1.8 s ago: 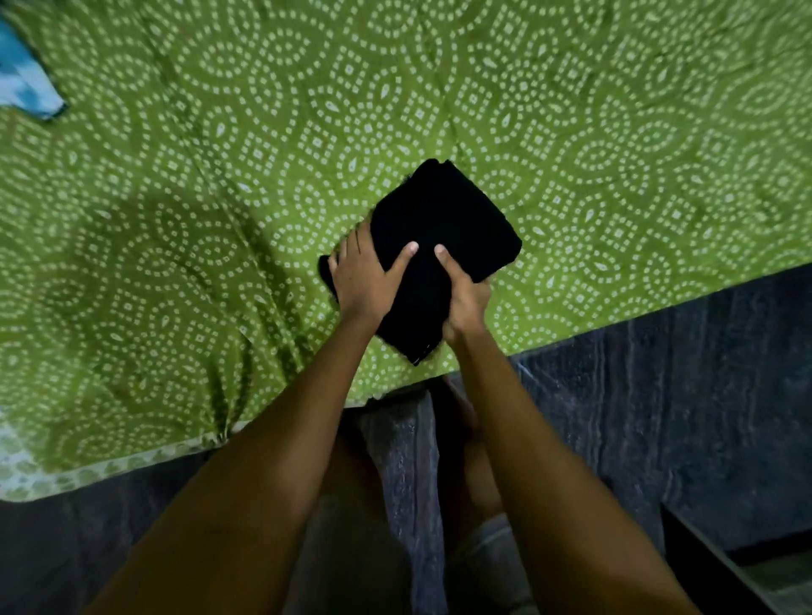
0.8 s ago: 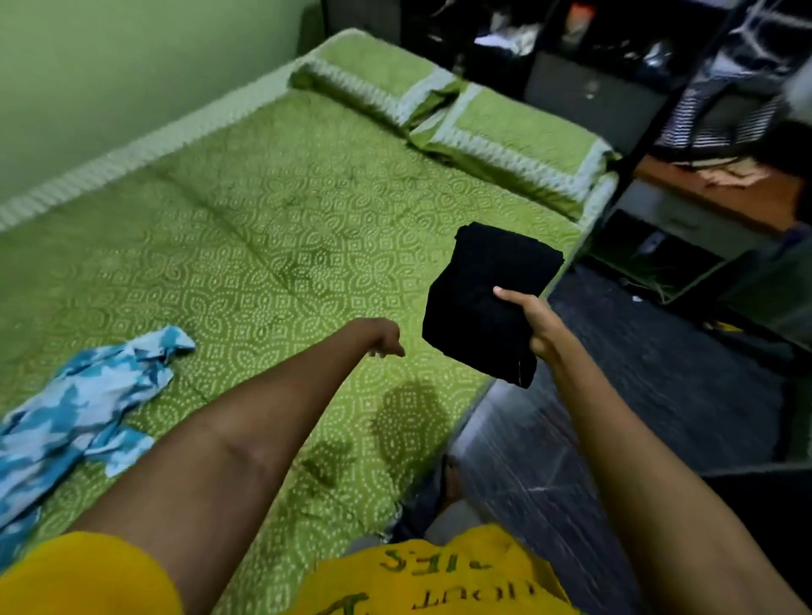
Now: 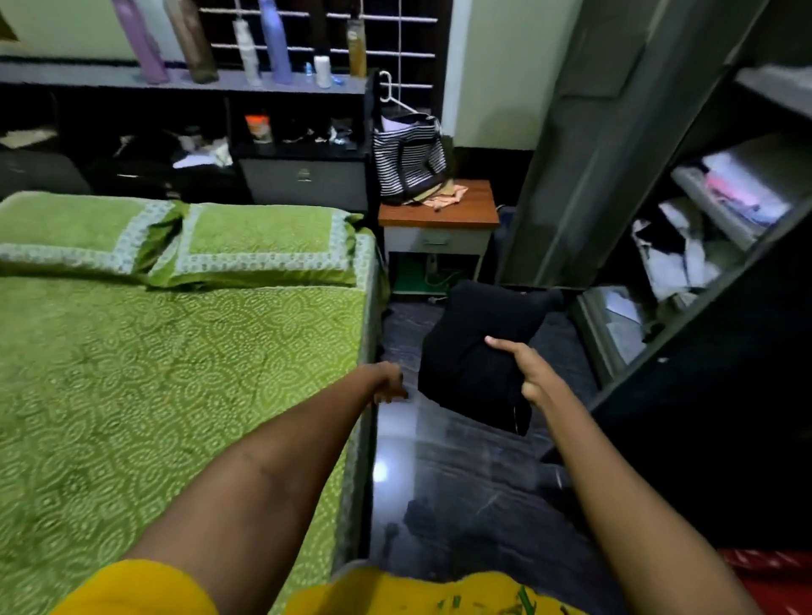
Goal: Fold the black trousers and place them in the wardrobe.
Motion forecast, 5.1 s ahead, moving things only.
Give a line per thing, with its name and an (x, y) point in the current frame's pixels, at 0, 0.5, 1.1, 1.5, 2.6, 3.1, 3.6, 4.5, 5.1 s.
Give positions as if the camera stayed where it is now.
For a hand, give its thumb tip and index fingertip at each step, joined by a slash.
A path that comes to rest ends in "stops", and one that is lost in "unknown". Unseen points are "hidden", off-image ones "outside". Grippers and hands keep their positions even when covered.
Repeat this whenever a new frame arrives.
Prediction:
folded black trousers: (482, 353) (525, 305) (583, 228) (635, 190) outside outside outside outside outside
left hand: (403, 397)/(389, 403) (456, 329)/(443, 331) (515, 266)/(501, 269) (576, 224)/(568, 229) outside outside outside outside outside
right hand: (478, 341)/(482, 344) (527, 304)/(526, 311) (591, 237)/(585, 239) (639, 200)/(634, 206) outside outside outside outside outside

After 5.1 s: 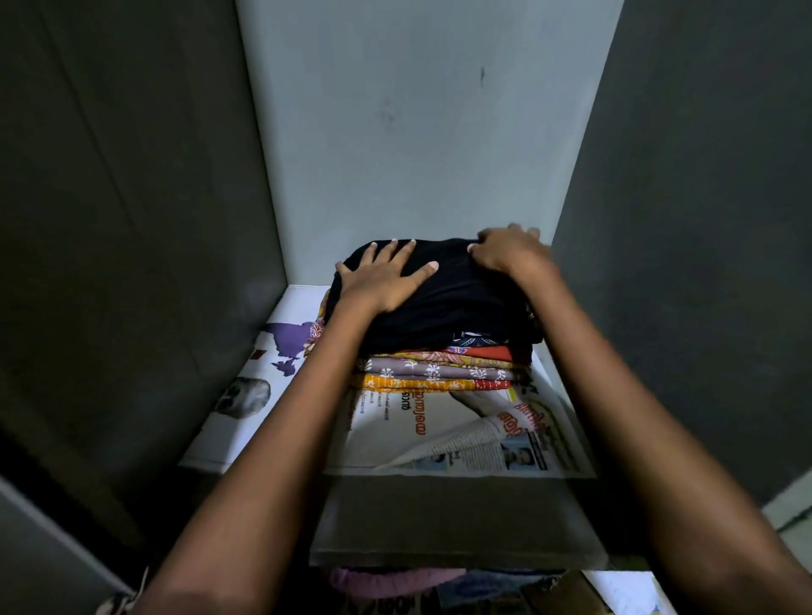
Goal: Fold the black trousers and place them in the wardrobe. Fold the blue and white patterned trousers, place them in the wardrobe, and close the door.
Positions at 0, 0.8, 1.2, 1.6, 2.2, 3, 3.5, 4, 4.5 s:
folded black trousers: (438, 294) (432, 293) (455, 327) (455, 327) hidden hidden hidden hidden hidden
left hand: (432, 262)/(413, 238) (424, 284)/(394, 251) (468, 446)/(430, 406) outside unknown
right hand: (473, 238)/(483, 229) (453, 291)/(462, 257) (486, 451)/(493, 393) outside unknown

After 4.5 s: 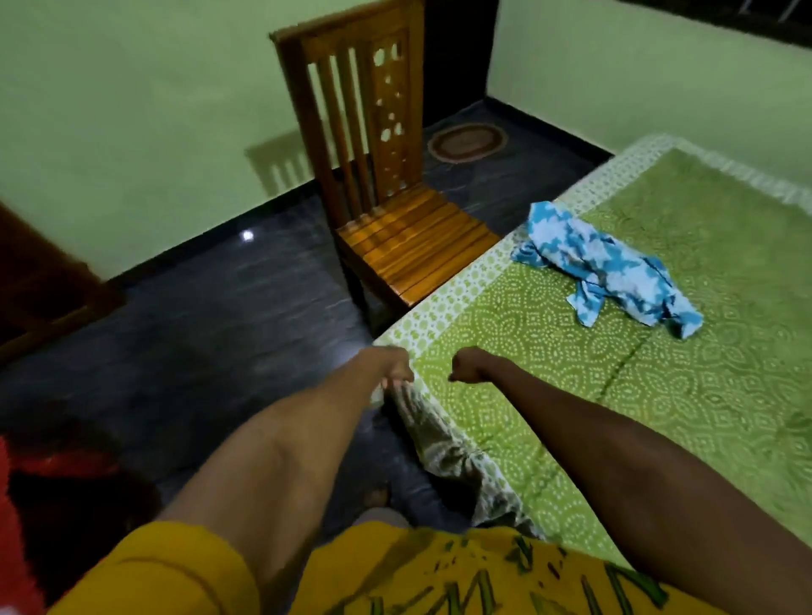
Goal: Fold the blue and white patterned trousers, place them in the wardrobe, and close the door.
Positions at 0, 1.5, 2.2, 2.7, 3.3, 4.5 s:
blue and white floral garment: (606, 266) (606, 266) (575, 270) (561, 252) (590, 256) (598, 234)
left hand: (410, 381)/(396, 393) (559, 267)/(553, 271) (542, 241)/(557, 257) (555, 198)/(550, 235) (608, 145)/(619, 167) (602, 140)/(622, 146)
right hand: (448, 378)/(465, 379) (585, 267)/(591, 265) (567, 263)/(567, 263) (578, 231)/(553, 234) (689, 179)/(650, 187) (743, 175)/(728, 166)

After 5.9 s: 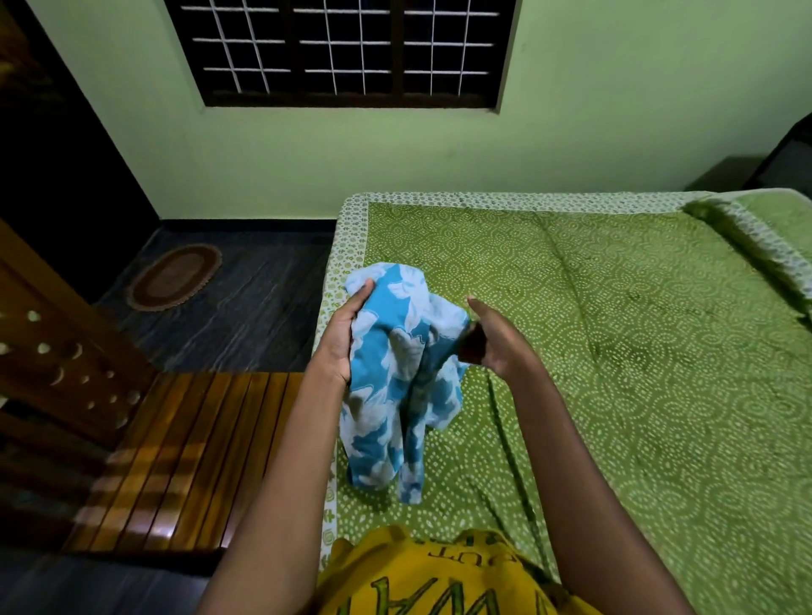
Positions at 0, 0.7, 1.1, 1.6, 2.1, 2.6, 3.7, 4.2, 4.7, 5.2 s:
blue and white floral garment: (400, 368) (408, 384) (438, 399) (432, 359) (433, 346) (443, 351) (446, 311) (456, 274) (461, 290) (455, 299)
left hand: (381, 285)/(412, 295) (384, 297)/(361, 300) (441, 310)/(420, 322) (384, 298)/(391, 296) (294, 276)/(303, 273) (355, 309)/(330, 290) (321, 219)/(328, 220) (330, 159)/(334, 163) (343, 195)/(332, 183) (329, 212)/(334, 201)
right hand: (465, 296)/(456, 331) (438, 305)/(430, 311) (440, 308)/(431, 312) (480, 296)/(472, 299) (558, 294)/(552, 297) (557, 284)/(557, 268) (601, 245)/(591, 238) (630, 199)/(625, 177) (614, 246)/(608, 216) (618, 244)/(614, 229)

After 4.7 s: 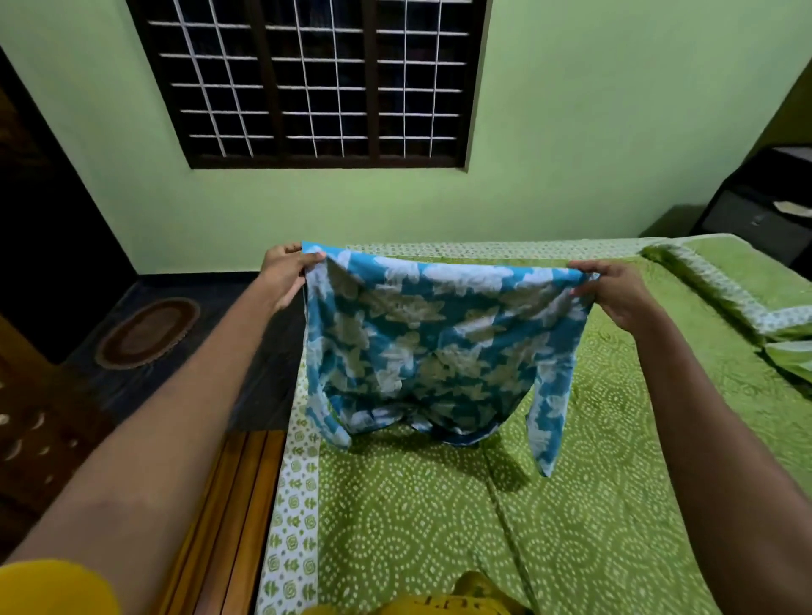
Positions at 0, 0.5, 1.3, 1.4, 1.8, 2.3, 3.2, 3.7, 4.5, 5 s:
blue and white floral garment: (438, 342) (432, 353) (416, 366) (418, 380) (411, 377) (441, 322) (563, 368) (656, 401) (724, 300) (618, 431)
left hand: (322, 257)/(312, 247) (309, 273)/(314, 262) (401, 282)/(420, 286) (425, 275)/(438, 285) (424, 259)/(428, 268) (385, 203)/(409, 200) (565, 228)/(576, 224) (728, 247)/(733, 246) (741, 190)/(760, 187) (519, 451)/(546, 451)
right hand: (575, 297)/(567, 270) (577, 295)/(573, 282) (454, 293)/(452, 284) (443, 283)/(440, 284) (456, 259)/(445, 258) (540, 199)/(550, 205) (714, 250)/(732, 282) outside outside (634, 516)/(624, 495)

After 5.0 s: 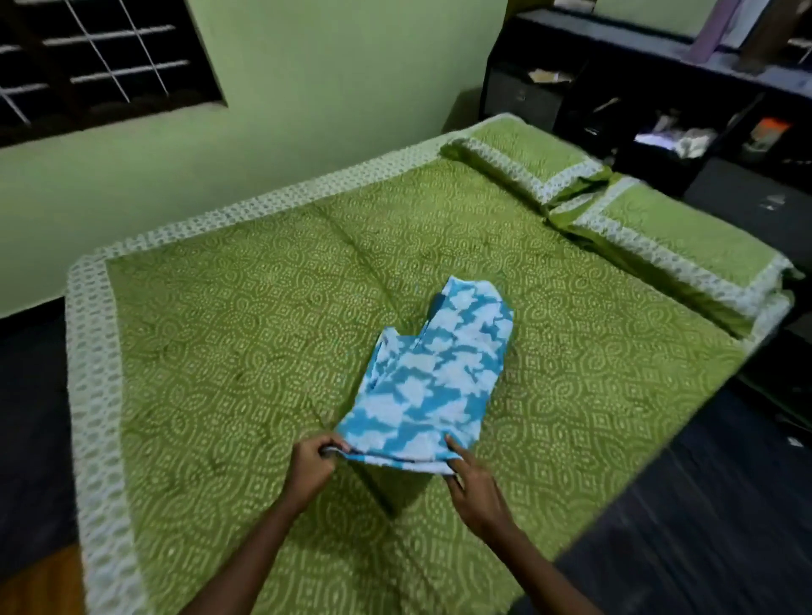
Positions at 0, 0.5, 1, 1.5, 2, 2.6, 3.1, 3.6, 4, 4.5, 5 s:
blue and white floral garment: (431, 374) (420, 445) (420, 442) (420, 442) (426, 459) (436, 455) (427, 457) (423, 456) (425, 453) (432, 455) (431, 457)
left hand: (328, 462)/(349, 455) (370, 549)/(355, 527) (390, 545)/(380, 509) (380, 547)/(384, 516) (335, 489)/(342, 481) (361, 441)/(364, 445) (281, 431)/(277, 403) (268, 433)/(256, 422) (370, 474)/(365, 453) (372, 415)/(376, 419) (312, 411)/(318, 415)
right hand: (446, 476)/(435, 456) (399, 569)/(402, 571) (415, 445)/(434, 420) (406, 495)/(435, 482) (369, 491)/(360, 504) (381, 497)/(373, 497) (382, 498)/(375, 497) (375, 498)/(371, 494) (364, 501)/(363, 497) (361, 500)/(375, 498) (336, 473)/(345, 464)

